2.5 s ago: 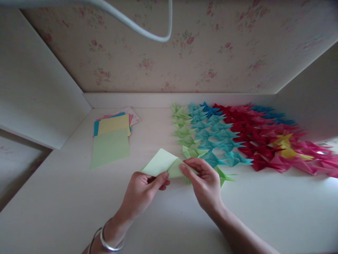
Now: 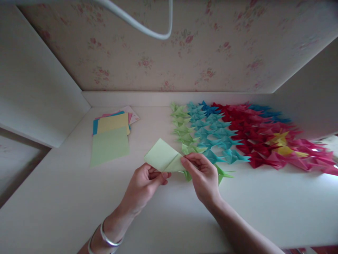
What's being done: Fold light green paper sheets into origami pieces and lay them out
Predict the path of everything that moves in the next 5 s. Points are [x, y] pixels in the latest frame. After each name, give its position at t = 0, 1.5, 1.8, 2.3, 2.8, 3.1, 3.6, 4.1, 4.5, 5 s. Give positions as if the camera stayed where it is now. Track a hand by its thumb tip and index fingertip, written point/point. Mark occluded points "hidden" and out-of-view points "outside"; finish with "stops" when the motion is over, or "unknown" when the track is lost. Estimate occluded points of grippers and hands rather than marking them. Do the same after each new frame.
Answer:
folded light green paper: [165, 157] [160, 161] [162, 164] [159, 161] [160, 164] [159, 161] [154, 154] stops
left hand: [172, 174]/[168, 168] [171, 170]/[171, 171] [170, 170]/[171, 172] [169, 169]/[171, 175] [169, 170]/[171, 182] [167, 167]/[172, 177] [160, 161]/[166, 172] [163, 163]/[164, 168] stops
right hand: [182, 159]/[185, 159] [179, 162]/[182, 162] [179, 161]/[182, 162] [179, 162]/[182, 154] [173, 165]/[170, 181] [188, 153]/[183, 162] [182, 162]/[180, 164] [181, 162]/[178, 167] [178, 166]/[177, 160] [175, 166]/[175, 162]

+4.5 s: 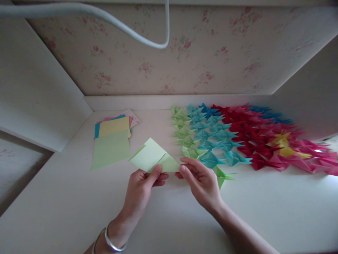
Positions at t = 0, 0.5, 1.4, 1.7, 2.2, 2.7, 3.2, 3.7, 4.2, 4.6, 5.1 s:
folded light green paper: [154, 156] [155, 157] [145, 153] [155, 156] [157, 155] [159, 157] [171, 164] [168, 157] [169, 159] [170, 160] [171, 162]
left hand: [162, 166]/[164, 170] [163, 166]/[166, 171] [155, 160]/[154, 165] [161, 164]/[163, 170] [161, 161]/[168, 173] [159, 163]/[165, 164] [161, 171]/[165, 160] [164, 169]/[165, 163] [166, 167]/[159, 154] [167, 168]/[168, 168] [169, 171]/[170, 177]
right hand: [179, 168]/[178, 163] [176, 169]/[175, 165] [184, 161]/[184, 158] [181, 165]/[174, 170] [179, 164]/[172, 176] [185, 158]/[175, 159] [178, 176]/[176, 169] [182, 165]/[179, 170] [181, 166]/[182, 178] [181, 165]/[181, 175] [182, 164]/[187, 175]

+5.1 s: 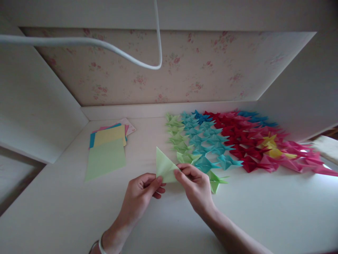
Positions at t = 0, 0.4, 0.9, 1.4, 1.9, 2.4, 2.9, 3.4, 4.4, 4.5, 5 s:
folded light green paper: [165, 168] [166, 170] [170, 169] [170, 170] [165, 171] [165, 170] [164, 170] [159, 166] [164, 173] [165, 176] [167, 179]
left hand: [164, 177]/[164, 183] [164, 179]/[164, 186] [162, 176]/[165, 181] [162, 177]/[165, 187] [162, 178]/[164, 186] [160, 176]/[163, 186] [162, 176]/[164, 185] [157, 173]/[158, 181] [166, 184]/[165, 180] [170, 188]/[167, 179] [166, 185]/[164, 176]
right hand: [176, 170]/[181, 181] [174, 169]/[176, 162] [176, 166]/[178, 163] [176, 167]/[178, 162] [173, 171]/[174, 167] [163, 182]/[171, 169] [165, 180]/[172, 170] [171, 173]/[173, 166] [169, 176]/[165, 176] [168, 178]/[164, 174] [169, 177]/[167, 170]

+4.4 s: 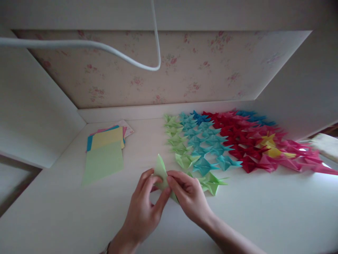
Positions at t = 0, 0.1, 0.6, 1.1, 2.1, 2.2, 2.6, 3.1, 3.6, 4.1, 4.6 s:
folded light green paper: [162, 175] [164, 179] [166, 182] [163, 187] [164, 187] [164, 188] [168, 193] [171, 196] [172, 200] [164, 191] [160, 188]
left hand: [164, 187]/[163, 182] [169, 190]/[165, 182] [164, 188]/[162, 178] [167, 192]/[164, 182] [165, 193]/[163, 170] [166, 194]/[165, 170] [157, 178]/[162, 169] [163, 178]/[167, 180] [163, 181]/[167, 181] [157, 175]/[159, 176] [155, 173]/[156, 172]
right hand: [168, 178]/[163, 178] [167, 180]/[162, 177] [167, 179]/[165, 172] [165, 185]/[164, 173] [172, 188]/[169, 166] [171, 187]/[169, 165] [172, 187]/[167, 171] [175, 190]/[166, 178] [174, 187]/[166, 176] [174, 180]/[166, 172] [170, 187]/[162, 184]

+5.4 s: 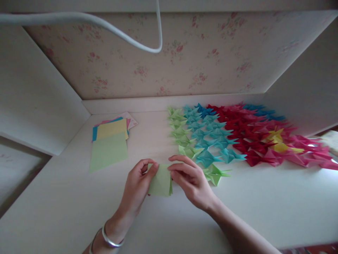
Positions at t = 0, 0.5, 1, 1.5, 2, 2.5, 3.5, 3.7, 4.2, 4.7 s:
folded light green paper: [161, 181] [156, 174] [156, 173] [160, 173] [165, 184] [167, 194] [168, 171] [169, 174] [168, 175] [169, 172]
left hand: [158, 163]/[157, 163] [147, 158]/[146, 162] [147, 160]/[145, 163] [150, 161]/[152, 164] [159, 166]/[158, 177] [163, 170]/[159, 184] [154, 169]/[156, 157] [156, 174]/[157, 164] [155, 178]/[155, 164] [161, 178]/[163, 166]
right hand: [173, 173]/[168, 174] [167, 176]/[164, 180] [164, 178]/[168, 173] [163, 177]/[165, 181] [168, 169]/[168, 178] [167, 172]/[168, 184] [178, 158]/[174, 158] [180, 161]/[175, 158] [178, 185]/[172, 168] [173, 178]/[171, 174]

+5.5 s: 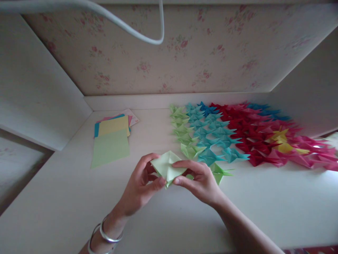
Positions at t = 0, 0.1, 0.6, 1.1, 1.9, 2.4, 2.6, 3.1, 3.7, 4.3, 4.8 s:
folded light green paper: [168, 167] [168, 167] [169, 166] [171, 169] [170, 178] [169, 176] [168, 178] [164, 175] [165, 174] [169, 177] [168, 183]
left hand: [165, 178]/[160, 160] [165, 183]/[159, 158] [165, 184]/[165, 167] [166, 190]/[163, 161] [169, 197]/[175, 178] [170, 191]/[175, 178] [170, 192]/[174, 178] [168, 183]/[171, 177] [167, 170]/[172, 170] [164, 170]/[165, 159] [164, 168]/[165, 163]
right hand: [172, 181]/[171, 169] [173, 182]/[172, 171] [173, 184]/[172, 168] [177, 187]/[176, 173] [176, 199]/[175, 181] [175, 198]/[173, 177] [175, 201]/[172, 178] [173, 182]/[170, 176] [173, 170]/[171, 175] [173, 167]/[175, 172] [171, 170]/[171, 170]

